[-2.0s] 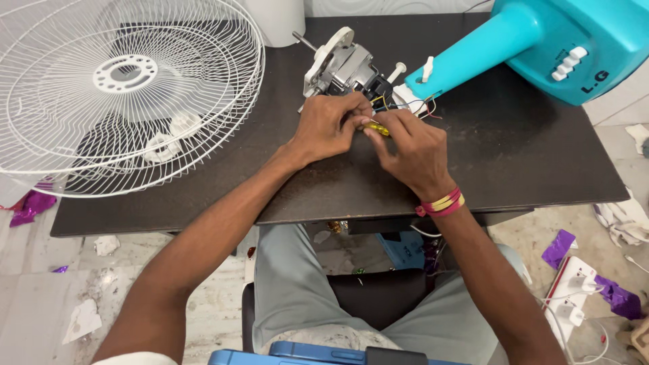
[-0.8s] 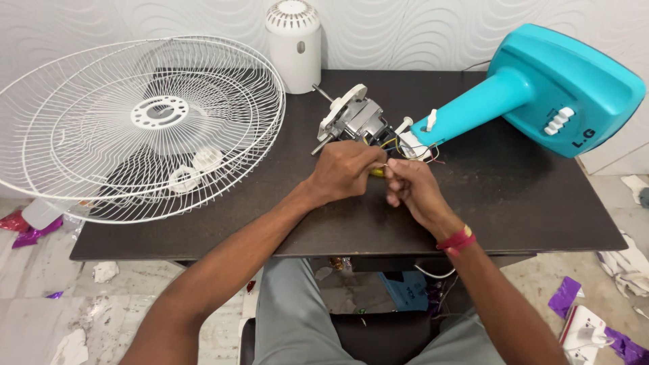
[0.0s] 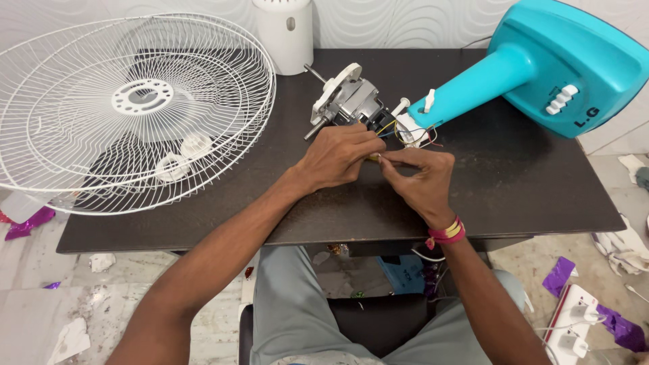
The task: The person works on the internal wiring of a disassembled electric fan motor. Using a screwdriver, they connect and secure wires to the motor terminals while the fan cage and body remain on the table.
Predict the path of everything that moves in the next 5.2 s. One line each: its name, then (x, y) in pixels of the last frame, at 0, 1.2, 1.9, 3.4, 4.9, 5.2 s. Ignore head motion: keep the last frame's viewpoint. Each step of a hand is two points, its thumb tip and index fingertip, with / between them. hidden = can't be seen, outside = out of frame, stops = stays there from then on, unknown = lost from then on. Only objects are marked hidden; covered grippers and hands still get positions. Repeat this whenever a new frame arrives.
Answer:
left hand: (369, 155)/(376, 150) (369, 158)/(374, 154) (367, 155)/(371, 156) (378, 154)/(378, 150) (385, 156)/(384, 147) (381, 152)/(379, 145)
right hand: (383, 158)/(383, 150) (381, 162)/(381, 152) (380, 160)/(386, 160) (384, 154)/(388, 150) (395, 142)/(392, 165) (401, 142)/(397, 144)

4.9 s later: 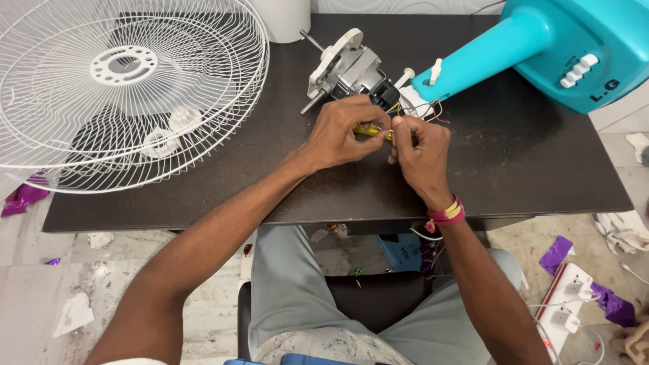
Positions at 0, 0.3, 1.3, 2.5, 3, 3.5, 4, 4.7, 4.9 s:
thin fan motor wires: (393, 115) (392, 115) (398, 117) (399, 121) (392, 120) (392, 124) stops
right hand: (396, 117)/(393, 142) (403, 117)/(399, 119) (402, 117)/(404, 133) (404, 117)/(388, 134) (398, 127)/(400, 122) (394, 129)/(401, 118) (390, 129)/(397, 120) (395, 123)/(398, 126) (396, 123)/(399, 130)

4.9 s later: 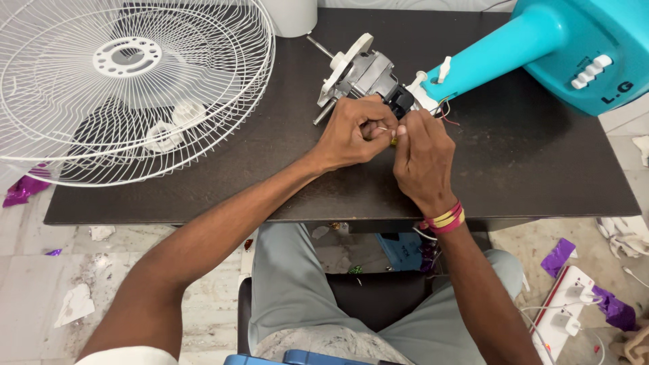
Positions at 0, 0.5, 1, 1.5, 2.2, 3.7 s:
right hand: (402, 124)/(405, 131) (418, 119)/(415, 152) (413, 129)/(421, 118) (403, 128)/(408, 125) (421, 122)/(420, 128) (389, 133)/(400, 127)

